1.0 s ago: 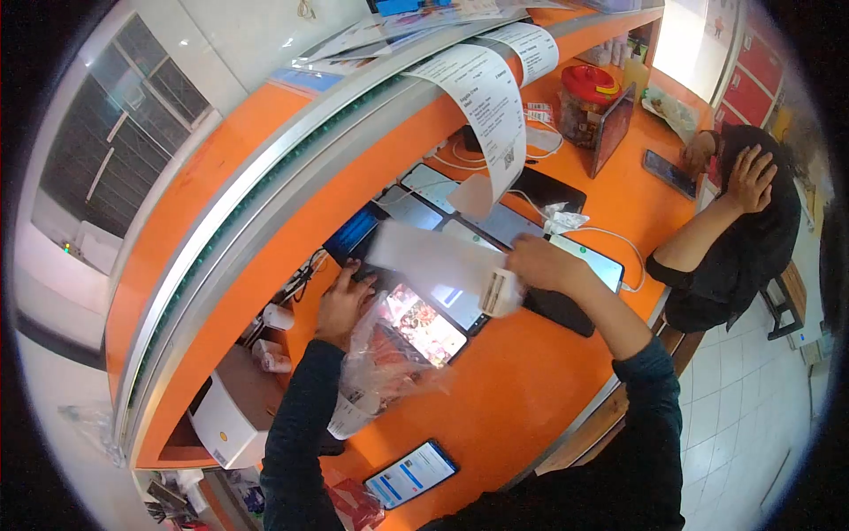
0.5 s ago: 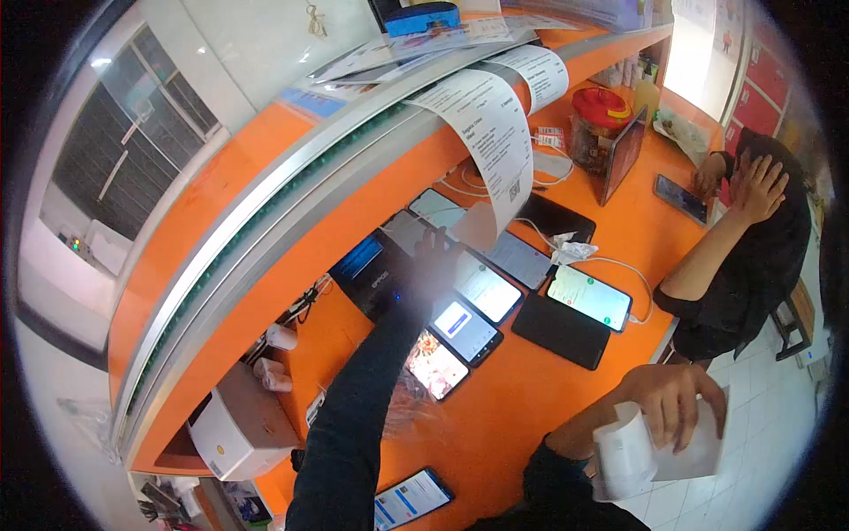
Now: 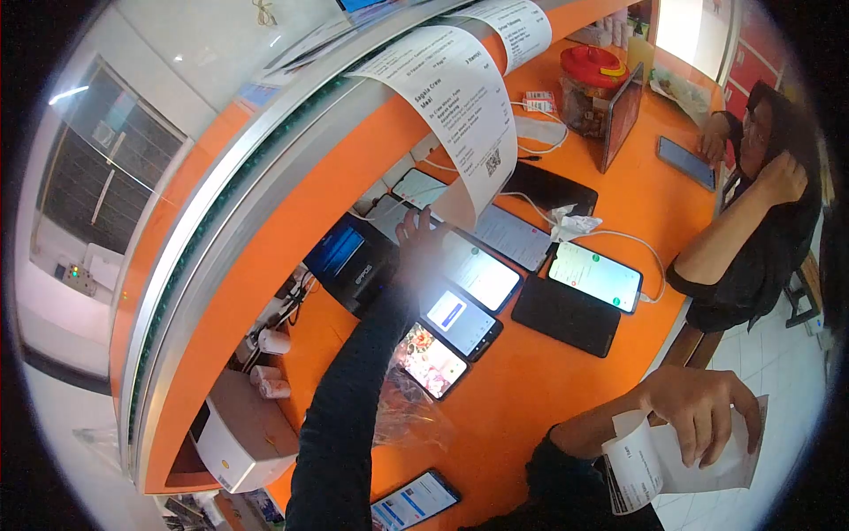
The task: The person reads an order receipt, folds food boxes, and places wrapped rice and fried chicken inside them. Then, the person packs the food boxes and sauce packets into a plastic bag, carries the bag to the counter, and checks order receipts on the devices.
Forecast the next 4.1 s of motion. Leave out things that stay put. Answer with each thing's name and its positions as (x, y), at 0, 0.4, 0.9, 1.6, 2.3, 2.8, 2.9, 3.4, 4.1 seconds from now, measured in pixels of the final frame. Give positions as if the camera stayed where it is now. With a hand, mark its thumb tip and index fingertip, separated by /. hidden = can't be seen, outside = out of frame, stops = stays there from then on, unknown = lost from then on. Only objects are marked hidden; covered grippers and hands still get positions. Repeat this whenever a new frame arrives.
long white order receipt: (703, 462) (707, 464) (672, 470) (187, 389) (123, 343) (158, 431) stops
short receipt with black header bars: (633, 467) (639, 468) hidden hidden (246, 470) outside outside outside hidden
left hand: (433, 243)/(449, 224) (436, 242)/(454, 224) (475, 300)/(494, 272) (75, 273)/(53, 250) (135, 338)/(91, 298) (155, 421)/(116, 403) (159, 429)/(123, 415) (175, 449)/(130, 430) (178, 451)/(124, 409)
right hand: (755, 405)/(750, 449) (755, 413)/(749, 454) (730, 430)/(722, 434) (256, 452)/(245, 416) (254, 470)/(241, 446) outside outside unknown

